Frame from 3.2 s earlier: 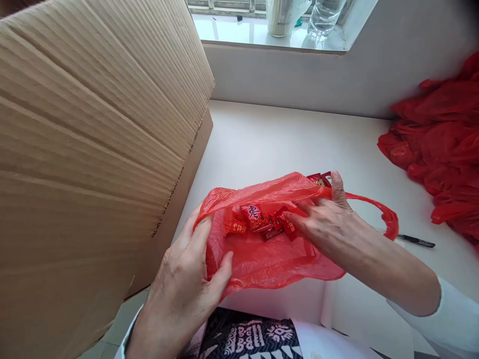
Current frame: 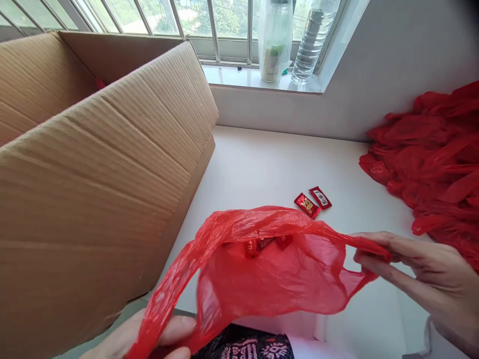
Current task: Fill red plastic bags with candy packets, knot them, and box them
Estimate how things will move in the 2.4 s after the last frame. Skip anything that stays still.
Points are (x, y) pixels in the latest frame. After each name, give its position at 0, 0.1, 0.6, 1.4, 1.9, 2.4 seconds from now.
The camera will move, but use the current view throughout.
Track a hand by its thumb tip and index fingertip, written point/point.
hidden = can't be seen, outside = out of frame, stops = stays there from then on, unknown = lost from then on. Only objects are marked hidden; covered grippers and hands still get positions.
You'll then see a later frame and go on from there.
red plastic bag: (266, 264) (263, 258) (277, 258) (259, 264) (271, 262) (254, 269)
right hand: (364, 267)/(349, 237) (369, 257)/(359, 236) (416, 256)/(437, 252) (301, 222)/(298, 223) (288, 254)/(241, 231) (293, 238)/(270, 238)

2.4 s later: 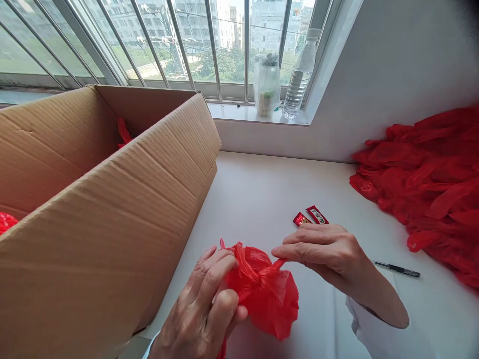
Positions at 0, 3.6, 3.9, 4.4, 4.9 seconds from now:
red plastic bag: (262, 289) outside hidden hidden hidden
red plastic bag: hidden (358, 228) (260, 255) (262, 253) (262, 251)
left hand: (233, 299)/(231, 313) (235, 272)/(236, 278) (229, 258)/(232, 254) (249, 262)/(251, 258) (232, 271)/(243, 255)
right hand: (295, 256)/(275, 257) (375, 225)/(369, 216) (293, 238)/(273, 219) (281, 248)/(279, 256) (300, 278)/(289, 238)

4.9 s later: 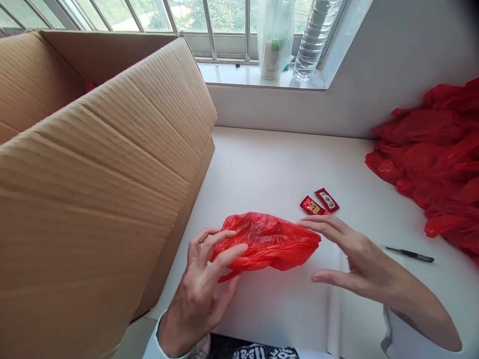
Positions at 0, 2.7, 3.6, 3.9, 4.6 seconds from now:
red plastic bag: (266, 242) (279, 251) (272, 252) (263, 252) (261, 259)
large red snack packet with gold lettering: hidden (249, 258) (249, 258) (243, 266) (255, 290)
left hand: (232, 264)/(244, 248) (235, 259)/(238, 254) (241, 273)/(242, 244) (238, 275)/(237, 248) (245, 268)/(234, 278)
right hand: (309, 271)/(297, 228) (333, 267)/(335, 281) (275, 291)/(266, 270) (253, 275)/(257, 262) (288, 269)/(287, 276)

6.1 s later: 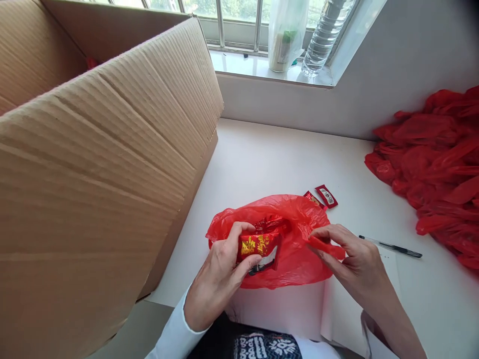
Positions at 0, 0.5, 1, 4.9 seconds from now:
large red snack packet with gold lettering: (258, 249) (271, 239) (268, 243) hidden
left hand: (256, 252)/(257, 236) (256, 238)/(258, 216) (255, 252)/(271, 244) unknown
right hand: (316, 243)/(314, 242) (330, 239)/(327, 243) (365, 235)/(367, 229) (320, 340)/(288, 274)

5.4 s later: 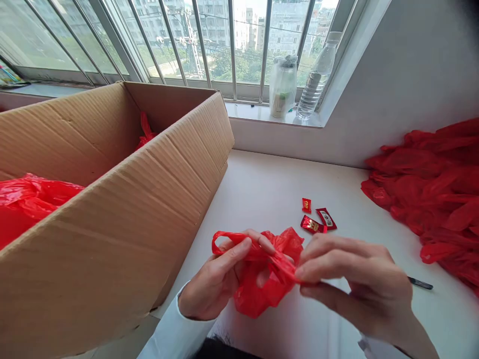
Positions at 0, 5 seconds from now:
left hand: (254, 243)/(272, 253) (222, 261)/(225, 255)
right hand: (300, 279)/(297, 283) outside

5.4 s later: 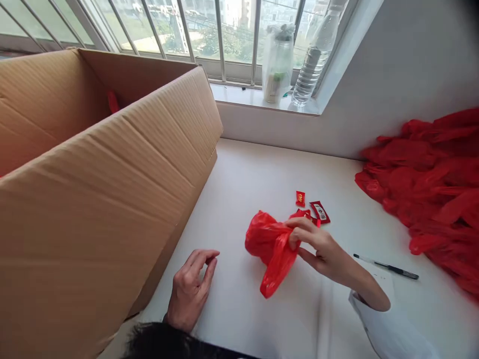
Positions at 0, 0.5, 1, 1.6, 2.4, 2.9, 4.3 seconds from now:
red plastic bag: (271, 245) (262, 250) (263, 255) (254, 236) (259, 248) (258, 263) (259, 265)
left hand: (217, 260)/(222, 258) (258, 231)/(265, 221) (247, 243)/(241, 247) (247, 244)/(260, 230) (228, 275)/(244, 278) (213, 290)/(219, 307) (235, 284)/(238, 270)
right hand: (304, 245)/(300, 253) (279, 243)/(281, 244) (295, 246)/(302, 254) (266, 248)/(258, 227) (332, 254)/(327, 242) (289, 282)/(270, 226) (296, 294)/(285, 258)

